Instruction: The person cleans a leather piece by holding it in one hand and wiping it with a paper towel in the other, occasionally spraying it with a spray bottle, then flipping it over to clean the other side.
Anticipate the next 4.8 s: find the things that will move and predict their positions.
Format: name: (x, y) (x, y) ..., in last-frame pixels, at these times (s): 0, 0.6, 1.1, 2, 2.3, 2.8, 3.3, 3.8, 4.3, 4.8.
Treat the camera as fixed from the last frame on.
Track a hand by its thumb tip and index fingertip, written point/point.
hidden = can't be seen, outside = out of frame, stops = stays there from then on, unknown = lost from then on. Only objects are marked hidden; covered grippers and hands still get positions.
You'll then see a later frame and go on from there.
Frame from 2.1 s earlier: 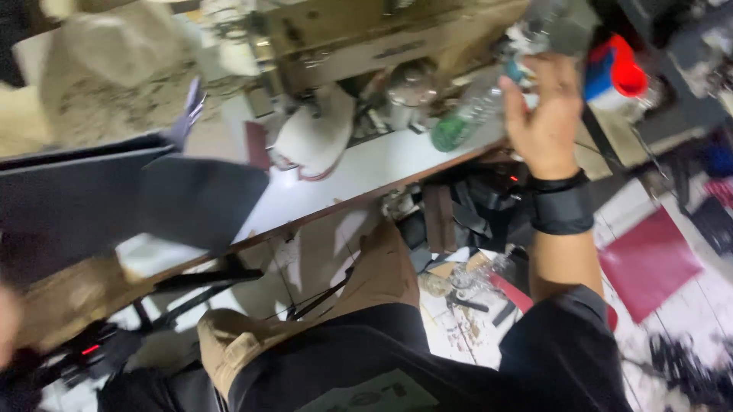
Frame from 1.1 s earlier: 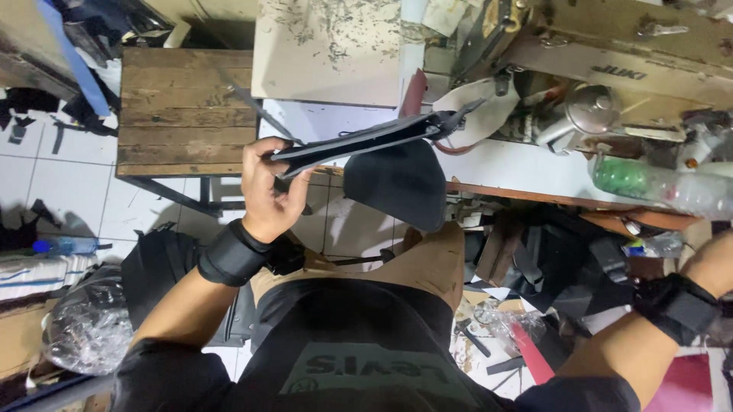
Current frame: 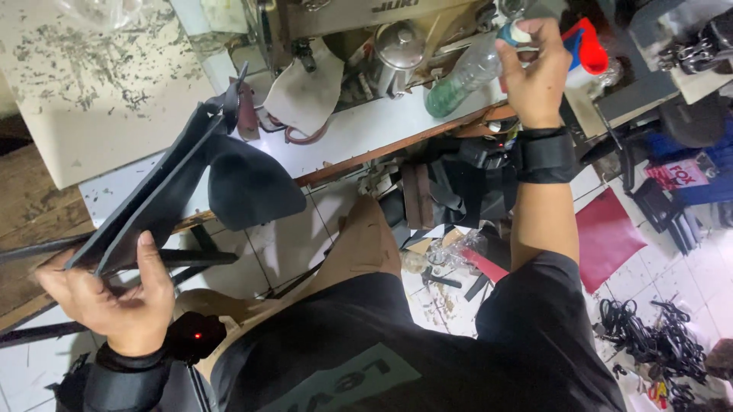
black leather folder: (160, 183) (154, 185) (158, 181) (179, 179) (166, 187) (109, 223) (161, 191) (169, 185) (160, 188) (125, 219)
clear plastic bottle with green liquid: (472, 74) (514, 101) (465, 77) (461, 60) stops
small white paper towel wad: (521, 32) (517, 31) (514, 31) (407, 71) (158, 232) (92, 272) (155, 196) hidden hidden hidden
left hand: (144, 251)/(115, 275) (141, 259)/(113, 275) (147, 250)/(116, 276) (158, 233)/(131, 256) (157, 246)/(128, 256) (157, 248)/(126, 256) (157, 247)/(131, 255) (140, 244)/(114, 271) (137, 245)/(107, 270) (152, 246)/(126, 254)
right hand: (501, 43)/(520, 31) (576, 130)/(567, 132) (505, 38)/(522, 28) (412, 71)/(414, 56) (169, 234)/(151, 223) (109, 271)/(99, 266) (171, 193)/(156, 194) (266, 93)/(250, 95) (212, 111)/(216, 109) (125, 256)/(92, 264)

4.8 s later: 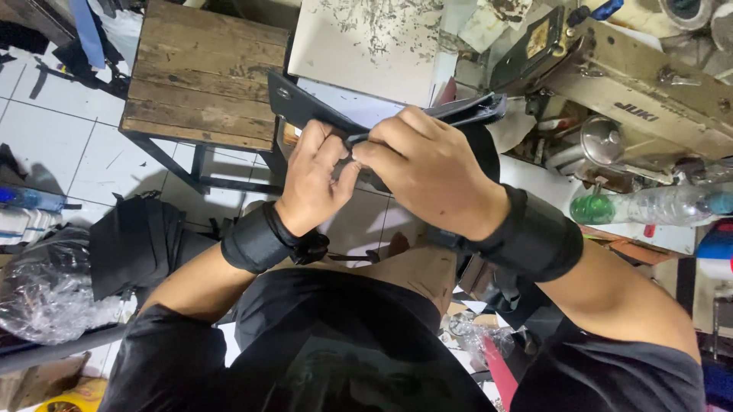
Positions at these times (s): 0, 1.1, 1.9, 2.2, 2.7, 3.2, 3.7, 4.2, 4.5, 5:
black leather folder: (361, 132) (339, 123) (366, 143) (407, 142) (400, 142) (389, 146) (408, 156) (406, 151) (404, 145) (394, 123)
small white paper towel wad: hidden (357, 140) (433, 135) (456, 134) (521, 109) (444, 141) (489, 145) (410, 186) (400, 181) (569, 155)
left hand: (356, 162)/(342, 155) (361, 166)/(353, 155) (358, 168)/(347, 160) (355, 164)/(345, 158) (342, 163)/(332, 158) (341, 166)/(344, 150) (346, 187)/(337, 179) (371, 186)/(365, 182) (370, 185)/(364, 180) (349, 113)/(324, 125)
right hand: (378, 160)/(363, 149) (366, 142)/(362, 140) (402, 146)/(396, 143) (464, 139)/(464, 136) (536, 112)/(533, 112) (456, 148)/(453, 140) (507, 165)/(498, 145) (427, 194)/(420, 184) (416, 188)/(409, 175) (574, 162)/(576, 157)

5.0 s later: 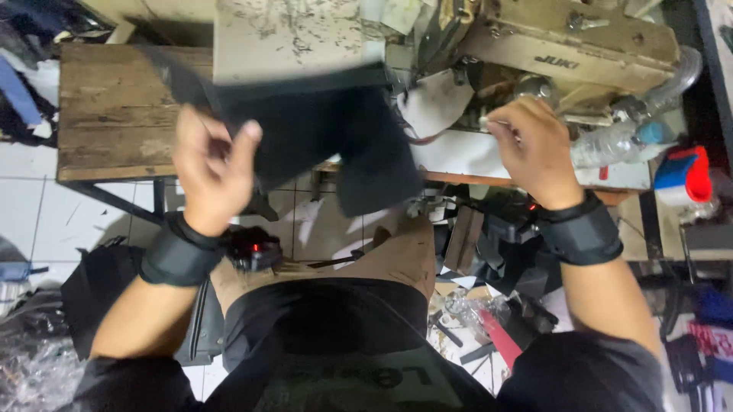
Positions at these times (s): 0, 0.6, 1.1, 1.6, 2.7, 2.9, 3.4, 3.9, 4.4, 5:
black leather folder: (304, 126) (328, 126) (359, 111) (314, 119) (315, 114) (312, 117) (333, 115) (334, 113) (331, 118) (314, 119)
clear plastic bottle with green liquid: (613, 144) (613, 144) (613, 144) (613, 144) (611, 190) (602, 192) (581, 149) (584, 137) stops
small white paper towel wad: (486, 120) (434, 133) (434, 110) (688, 128) hidden hidden (660, 121) (655, 123) (353, 135) (318, 123)
left hand: (253, 125)/(229, 144) (237, 119)/(248, 130) (308, 148)/(293, 127) (258, 128)/(238, 123) (247, 140)/(233, 135) (248, 139)/(234, 137) (261, 144)/(242, 147) (277, 131)/(257, 145) (307, 135)/(292, 137) (308, 138)/(293, 138)
right hand: (492, 127)/(493, 121) (442, 133)/(438, 129) (441, 112)/(442, 108) (696, 130)/(698, 132) (649, 237)/(639, 229) (676, 229)/(672, 237) (634, 138)/(649, 137) (663, 137)/(664, 137) (371, 139)/(367, 129) (344, 130)/(325, 118)

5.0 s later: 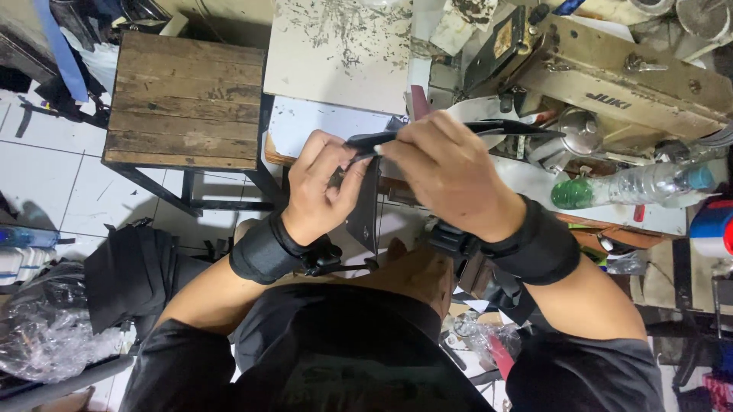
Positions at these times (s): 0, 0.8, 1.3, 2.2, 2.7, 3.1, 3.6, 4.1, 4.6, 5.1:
black leather folder: (372, 143) (410, 145) (367, 148) (425, 164) (438, 164) (428, 162) (386, 174) (379, 180) (383, 175) (415, 158)
small white paper towel wad: (379, 149) (469, 142) (365, 161) (528, 177) (499, 182) (497, 170) (385, 166) (375, 154) (386, 150) (464, 151)
left hand: (363, 160)/(350, 159) (366, 158)/(351, 161) (359, 167)/(351, 162) (357, 190)/(354, 182) (371, 189)/(367, 185) (377, 185)/(376, 175) (376, 179)/(370, 172) (383, 174)/(377, 166) (385, 172)/(374, 168) (379, 169)/(369, 167)
right hand: (402, 158)/(388, 146) (481, 150)/(483, 141) (384, 177)/(371, 157) (535, 184)/(541, 177) (509, 188)/(514, 178) (506, 173)/(511, 165) (400, 166)/(399, 165) (392, 153)/(390, 152) (398, 156)/(398, 152) (471, 157)/(472, 155)

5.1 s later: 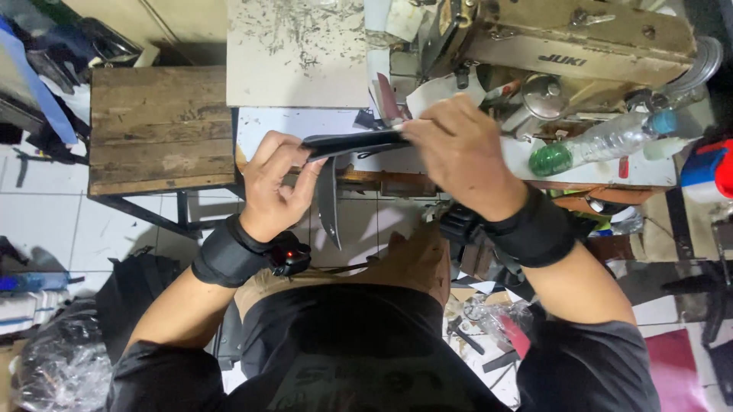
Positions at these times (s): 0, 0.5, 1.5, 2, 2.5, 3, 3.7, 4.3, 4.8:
black leather folder: (361, 143) (357, 143) (337, 138) (279, 117) (284, 133) (307, 139) (345, 156) stops
small white paper towel wad: (395, 126) (471, 116) (449, 106) (509, 146) (488, 137) (435, 145) hidden hidden hidden
left hand: (320, 160)/(307, 160) (314, 162)/(304, 159) (317, 145)/(299, 145) (246, 102)/(223, 115) (217, 143)/(211, 158) (261, 185)/(257, 185) (240, 210)/(235, 165) (254, 217)/(259, 195) (290, 245)/(296, 225)
right hand: (408, 132)/(408, 130) (482, 122)/(486, 119) (464, 113)/(464, 111) (511, 149)/(515, 147) (489, 141)/(496, 148) (437, 150)/(441, 152) (419, 157)/(430, 170) (521, 270)/(523, 277) (529, 338)/(531, 340)

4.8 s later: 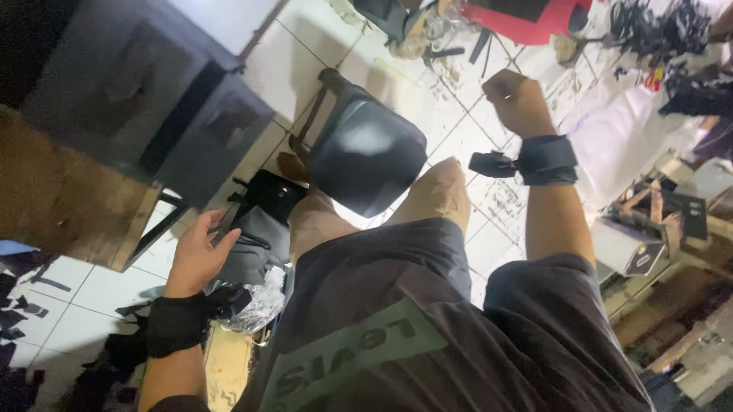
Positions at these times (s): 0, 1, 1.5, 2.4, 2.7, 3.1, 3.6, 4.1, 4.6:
large white sheet: hidden hidden (441, 19) (341, 120) (294, 62) outside outside outside hidden
narrow cream sheet: hidden hidden (445, 37) (442, 22) (402, 72) (346, 6) outside (331, 5) (382, 77)
left hand: (237, 232)/(221, 211) (291, 261)/(280, 240) (393, 108)/(378, 83) (333, 98)/(337, 97) (267, 33)/(272, 25) (182, 1)/outside (171, 60)/(162, 46) (243, 52)/(237, 42) (390, 93)/(381, 67)
right hand: (486, 88)/(488, 87) (439, 93)/(435, 81) (461, 33)/(447, 27) (422, 17)/(408, 3) (350, 41)/(331, 10) outside outside outside (384, 49)/(383, 37)

